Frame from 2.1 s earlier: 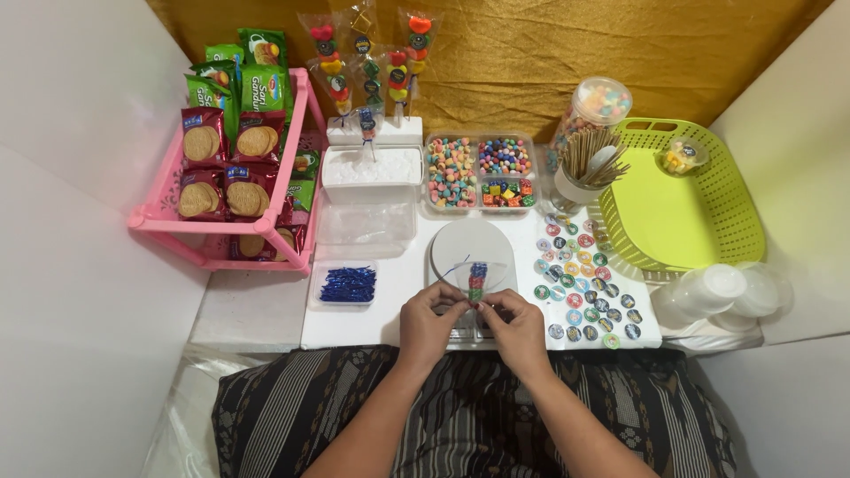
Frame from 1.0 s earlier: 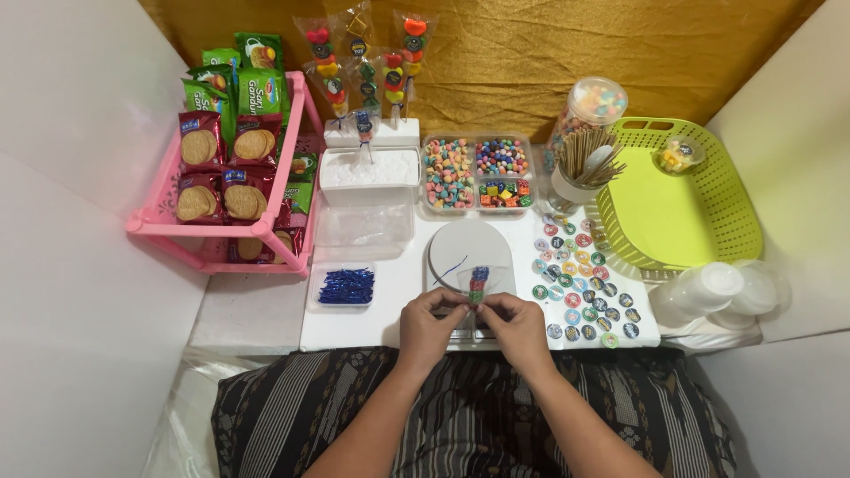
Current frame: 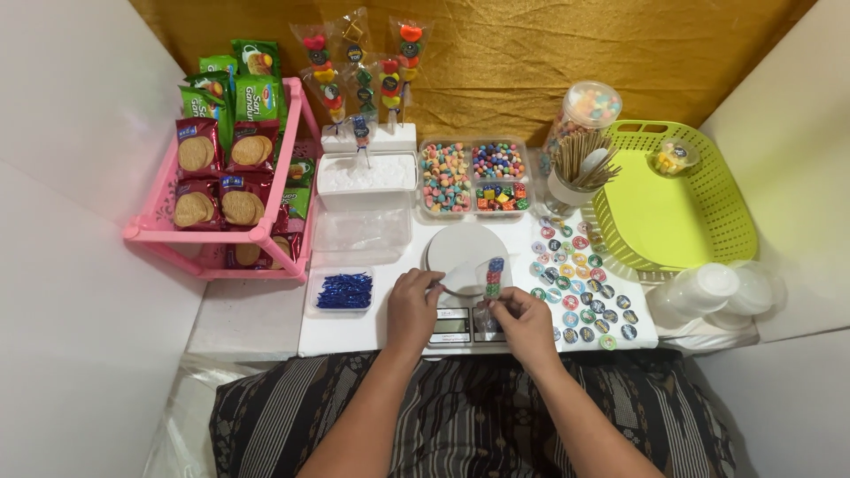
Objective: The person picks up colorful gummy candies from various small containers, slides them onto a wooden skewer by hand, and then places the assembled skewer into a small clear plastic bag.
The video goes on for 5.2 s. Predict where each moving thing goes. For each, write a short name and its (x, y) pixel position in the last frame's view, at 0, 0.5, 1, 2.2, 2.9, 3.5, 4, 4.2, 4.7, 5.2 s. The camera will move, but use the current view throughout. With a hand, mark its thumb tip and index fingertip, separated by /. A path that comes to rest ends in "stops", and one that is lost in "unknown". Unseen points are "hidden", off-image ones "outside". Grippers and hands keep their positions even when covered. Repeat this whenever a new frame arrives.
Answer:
bagged skewer of colorful dice candies: (493, 281) (471, 287) (468, 287) (466, 288) (461, 292) (458, 289) (456, 284) (460, 281) (451, 301) (451, 302)
blue twist tie: (446, 275) (467, 305) (472, 308) (474, 308) (476, 310) (474, 308) (471, 305) (471, 302) (470, 316) (469, 316)
left hand: (439, 290)/(441, 279) (463, 312)/(464, 301) (465, 313)/(468, 304) (469, 319)/(470, 309) (479, 317)/(469, 310) (473, 309)/(472, 301) (472, 307)/(471, 302) (469, 306)/(470, 300) (471, 318)/(471, 301) (468, 323)/(459, 304)
right hand: (490, 307)/(483, 299) (484, 310)/(480, 299) (480, 309)/(482, 298) (482, 308)/(484, 300) (478, 314)/(479, 306) (481, 313)/(482, 309) (480, 312)/(473, 307) (482, 308)/(474, 302) (472, 322)/(467, 313) (474, 321)/(470, 312)

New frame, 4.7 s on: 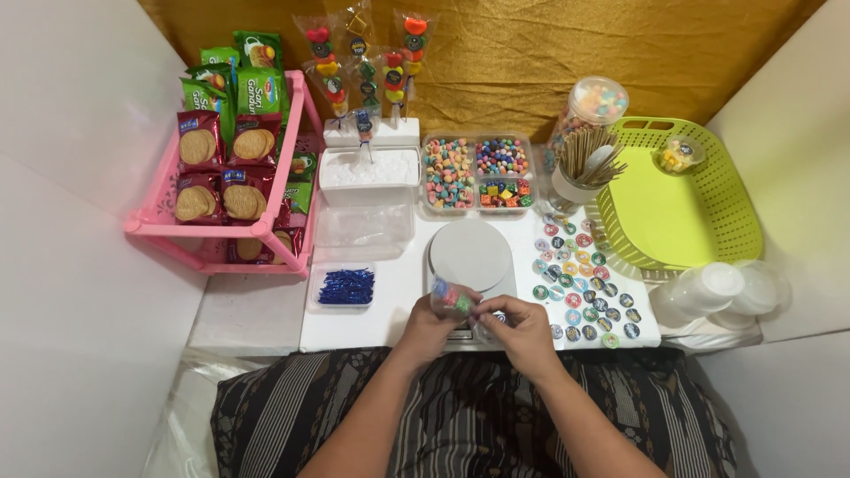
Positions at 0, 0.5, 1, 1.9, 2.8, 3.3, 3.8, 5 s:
bagged skewer of colorful dice candies: (454, 299) (454, 299) (462, 289) (463, 291) (457, 294) (470, 283) (461, 279) (463, 289)
blue twist tie: (473, 313) (472, 314) (479, 306) (481, 306) (475, 307) (488, 301) (476, 300) (480, 305)
right hand: (475, 320)/(470, 311) (477, 318)/(473, 310) (491, 312)/(484, 304) (489, 310)/(484, 301) (485, 311)/(479, 304) (497, 308)/(491, 298) (483, 313)/(480, 299) (486, 309)/(485, 301)

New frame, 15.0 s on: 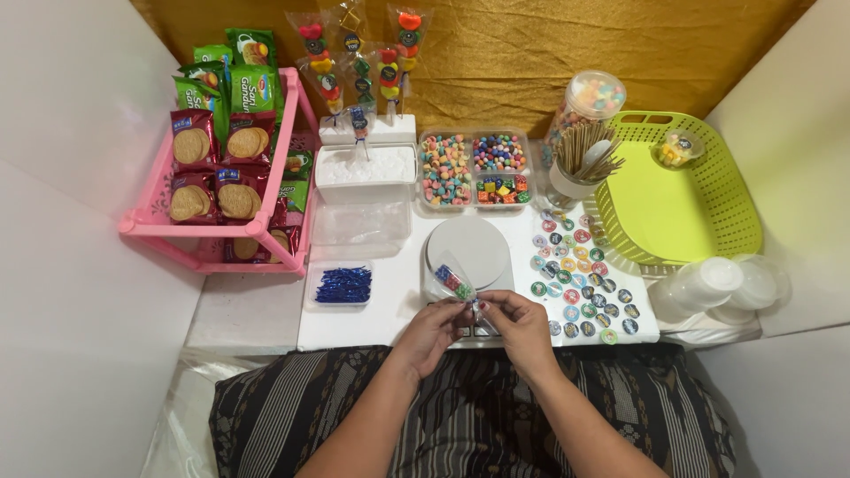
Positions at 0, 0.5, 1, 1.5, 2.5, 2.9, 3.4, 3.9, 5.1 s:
bagged skewer of colorful dice candies: (456, 284) (454, 284) (457, 281) (452, 285) (454, 284) (461, 287) (463, 302) (474, 294) (472, 273)
blue twist tie: (471, 303) (472, 304) (472, 301) (468, 304) (468, 305) (468, 309) (466, 323) (474, 313) (473, 295)
left hand: (463, 305)/(465, 304) (469, 306)/(466, 303) (471, 307)/(472, 304) (466, 307)/(467, 305) (449, 290)/(453, 287) (455, 295)/(456, 289) (451, 290)/(456, 279) (469, 312)/(465, 295) (469, 315)/(463, 285)

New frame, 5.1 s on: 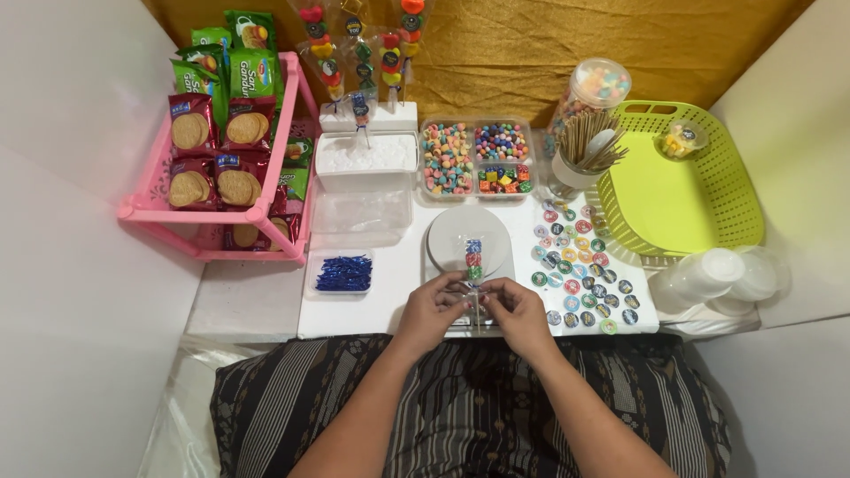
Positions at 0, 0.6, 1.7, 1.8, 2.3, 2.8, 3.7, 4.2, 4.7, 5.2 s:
bagged skewer of colorful dice candies: (474, 264) (499, 269) (468, 248) (469, 247) (467, 241) stops
blue twist tie: (474, 285) (489, 290) (465, 267) (465, 267) (458, 259) (458, 259) (458, 259) (458, 259) (458, 259) hidden
left hand: (471, 306)/(465, 276) (476, 312)/(478, 298) (466, 293)/(459, 283) (465, 291)/(458, 282) (450, 275)/(438, 255) (464, 283)/(456, 252) (531, 343)/(539, 311) (531, 287)/(551, 244) (535, 284)/(552, 242) (465, 246)/(448, 241)
right hand: (483, 302)/(477, 290) (499, 284)/(497, 273) (498, 293)/(496, 265) (502, 290)/(497, 265) (624, 254)/(600, 268) (599, 267)/(602, 237) (558, 272)/(556, 264) (555, 271)/(554, 266) (563, 272)/(559, 266) (556, 272)/(551, 264)

